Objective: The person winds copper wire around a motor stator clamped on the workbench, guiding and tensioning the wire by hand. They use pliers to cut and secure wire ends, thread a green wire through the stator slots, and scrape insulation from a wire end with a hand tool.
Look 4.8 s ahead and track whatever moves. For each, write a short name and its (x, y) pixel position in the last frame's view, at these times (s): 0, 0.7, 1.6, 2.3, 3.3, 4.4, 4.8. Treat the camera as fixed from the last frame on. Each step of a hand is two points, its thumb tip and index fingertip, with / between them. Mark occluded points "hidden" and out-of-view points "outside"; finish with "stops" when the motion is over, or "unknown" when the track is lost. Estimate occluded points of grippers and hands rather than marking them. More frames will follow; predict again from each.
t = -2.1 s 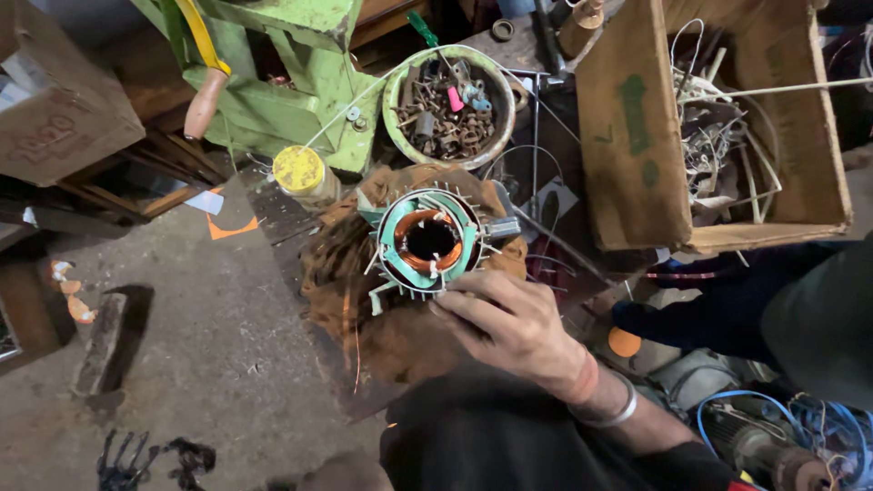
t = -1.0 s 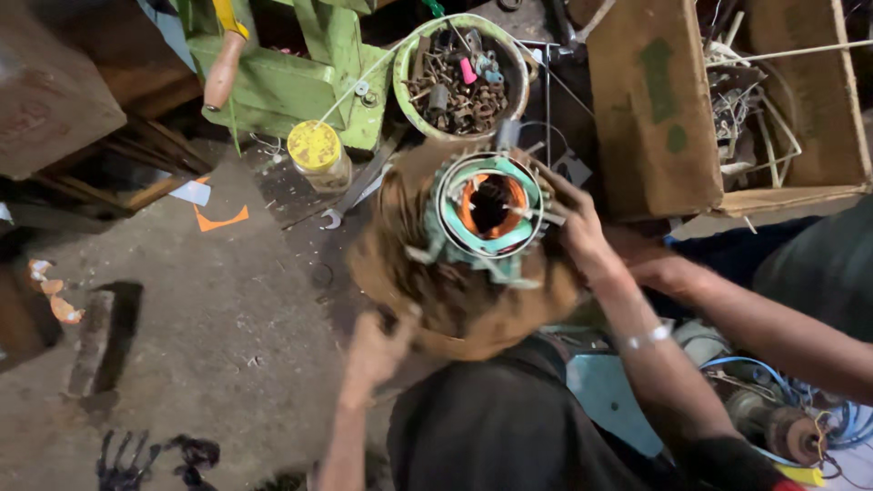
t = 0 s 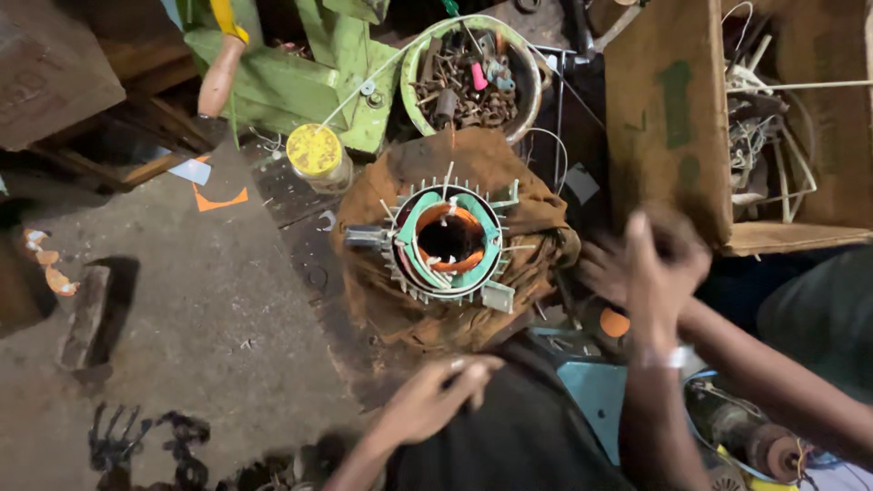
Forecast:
short white insulation sleeve: hidden hidden (762, 323) (734, 375) (705, 319) (588, 304) (569, 300)
left hand: (487, 375)/(502, 370) (509, 476)/(488, 330) (680, 438)/(681, 418) (689, 478)/(669, 459) (640, 356)/(628, 326) (551, 332)/(550, 332) (533, 326)/(535, 322)
right hand: (622, 215)/(622, 216) (481, 392)/(472, 375) (727, 350)/(795, 270) (751, 424)/(745, 292) (671, 360)/(757, 292) (572, 328)/(602, 234) (559, 325)/(580, 220)

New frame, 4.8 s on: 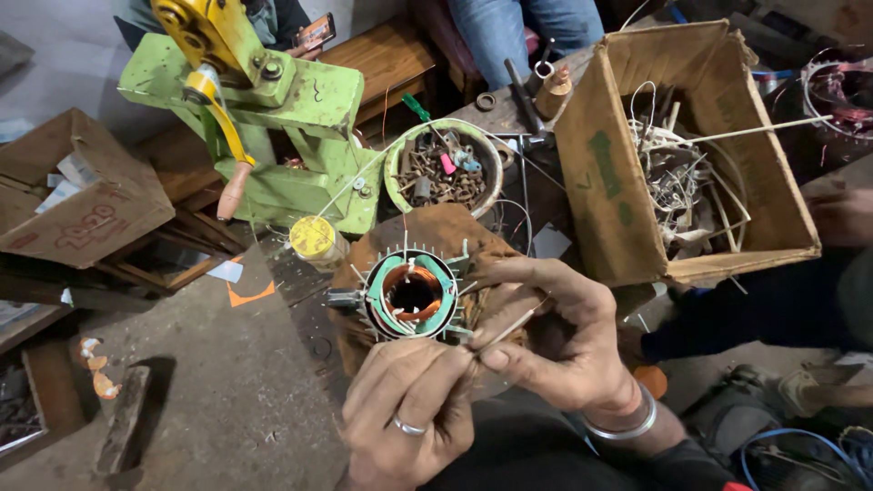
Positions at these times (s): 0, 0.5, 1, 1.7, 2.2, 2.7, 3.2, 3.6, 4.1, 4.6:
motor stator with copper windings: (411, 293) (411, 293) (411, 293) (411, 293) (411, 293) (411, 293) (411, 321) (413, 309) stops
brown cloth: (430, 276) (430, 276) (430, 276) (430, 276) (430, 276) (430, 276) (425, 297) (416, 306) stops
short white insulation sleeve: (507, 330) (497, 332) (451, 323) (399, 313) (419, 330) (420, 351) hidden hidden hidden hidden
long metal hand tool: (546, 342) (546, 342) (546, 342) (546, 342) (546, 342) hidden hidden hidden (529, 307) (537, 275)
left hand: (469, 351)/(462, 344) (466, 356)/(447, 338) (506, 379)/(478, 365) (428, 475)/(407, 453) outside/(339, 448) (317, 293)/(322, 278) (368, 384)/(343, 369) (304, 405)/(293, 374) (239, 410)/(265, 382) (282, 440)/(274, 447)
right hand: (498, 351)/(501, 261) (487, 355)/(488, 260) (464, 410)/(456, 292) (417, 349)/(400, 298) (428, 348)/(426, 333) (497, 342)/(515, 311) (497, 288)/(492, 270) (506, 283)/(496, 265) (545, 341)/(553, 324) (552, 303)/(552, 287)

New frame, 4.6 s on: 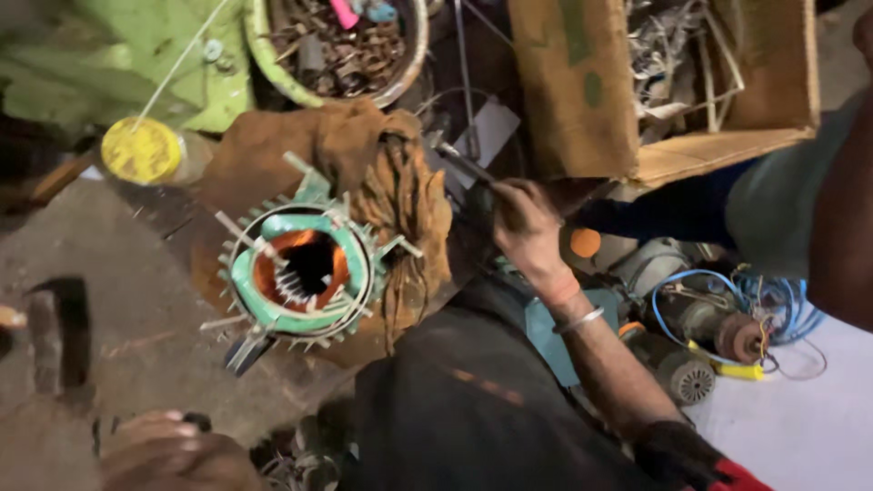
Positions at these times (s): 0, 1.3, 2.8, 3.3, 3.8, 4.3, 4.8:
motor stator with copper windings: (300, 270) (321, 246) (308, 268) stops
green wire: hidden hidden hidden (361, 441) (438, 419) (325, 80) (225, 153)
long metal hand tool: (477, 172) (496, 200) stops
left hand: (178, 421)/(170, 430) (330, 274)/(338, 252) (237, 174)/(240, 185) (351, 458)/(373, 453) outside (187, 224)/(179, 194) (189, 195)/(194, 191)
right hand: (495, 200)/(495, 181) (394, 246)/(387, 199) (361, 156)/(357, 134) (477, 242)/(477, 233) (517, 361)/(511, 355) (387, 78)/(394, 67) (287, 140)/(279, 105)

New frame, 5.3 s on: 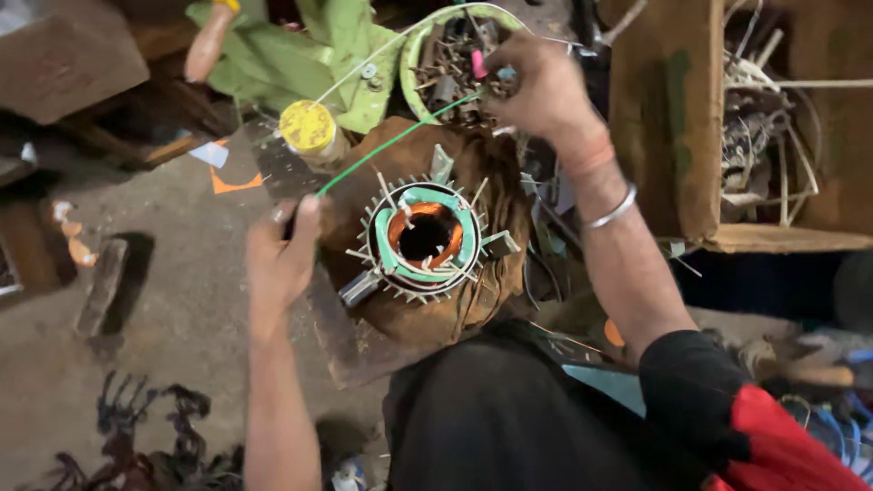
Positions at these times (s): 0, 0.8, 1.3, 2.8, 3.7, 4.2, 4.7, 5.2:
green wire: (396, 139) (363, 426) (383, 360) (461, 351) (563, 309) (480, 353) (464, 334) (455, 319)
left hand: (310, 186)/(323, 203) (199, 473)/(200, 481) (397, 443)/(377, 433) (366, 399)/(356, 399) (402, 355)/(395, 339) (379, 288)/(357, 252) (398, 306)/(403, 285) (416, 321)/(413, 300)
right hand: (467, 104)/(471, 72) (553, 204)/(559, 205) (412, 446)/(382, 408) (587, 408)/(598, 408) (674, 353)/(678, 340) (515, 391)/(514, 386) (489, 359)/(490, 347) (489, 341)/(482, 320)

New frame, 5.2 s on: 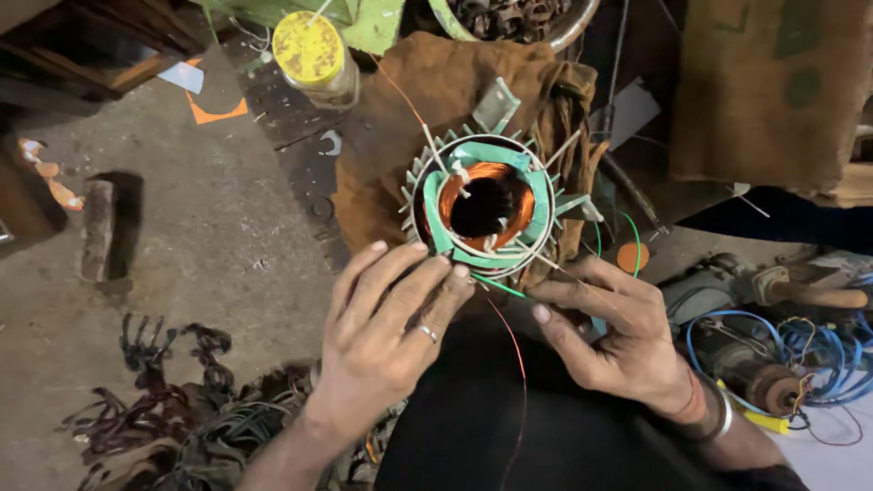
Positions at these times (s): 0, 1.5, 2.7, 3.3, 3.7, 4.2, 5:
green wire: (505, 289) (513, 288) (503, 289) (505, 289) (497, 298) (501, 288) (514, 274)
left hand: (464, 298)/(462, 277) (485, 293)/(468, 286) (477, 292)/(438, 256) (475, 289)/(422, 244) (475, 294)/(417, 249) (491, 290)/(453, 241) (497, 282)/(474, 235)
right hand: (545, 313)/(537, 291) (550, 297)/(551, 284) (536, 303)/(540, 289) (529, 303)/(533, 288) (529, 313)/(535, 300) (529, 301)/(533, 286) (544, 286)/(547, 259)

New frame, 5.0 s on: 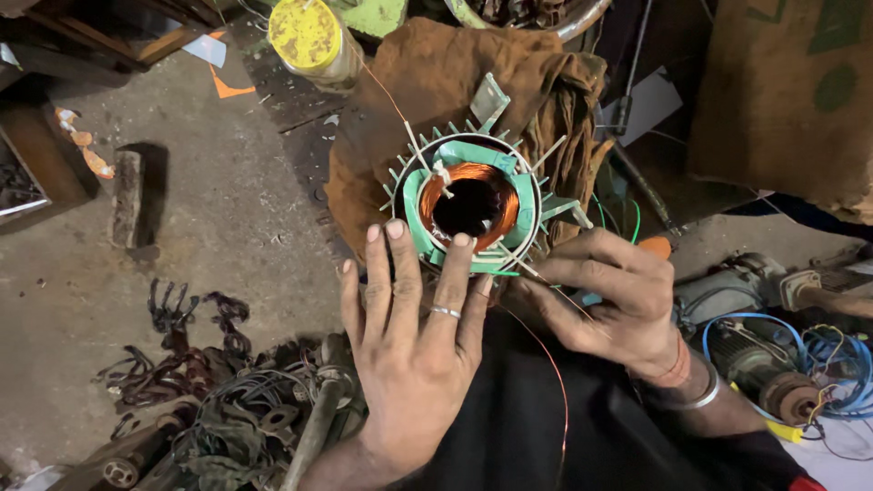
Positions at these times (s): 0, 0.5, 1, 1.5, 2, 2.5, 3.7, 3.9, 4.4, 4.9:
green wire: (502, 274) (500, 267) (502, 263) (502, 255) (525, 288) (514, 302) (511, 331) (528, 339) (570, 335) (601, 303)
left hand: (484, 282)/(461, 234) (491, 280)/(461, 233) (499, 276)/(472, 230) (497, 263)/(467, 230) (492, 260)/(465, 229) (485, 262)/(457, 231) (480, 374)/(416, 346) (525, 420)/(547, 398) (575, 369)/(571, 355) (596, 326)/(597, 314)
right hand: (534, 287)/(538, 261) (540, 271)/(539, 244) (541, 264)/(538, 237) (551, 261)/(559, 233) (537, 325)/(532, 307) (527, 344)/(517, 333) (584, 396)/(580, 386) (615, 405)/(612, 388) (608, 364)/(605, 343) (605, 312)/(577, 305)

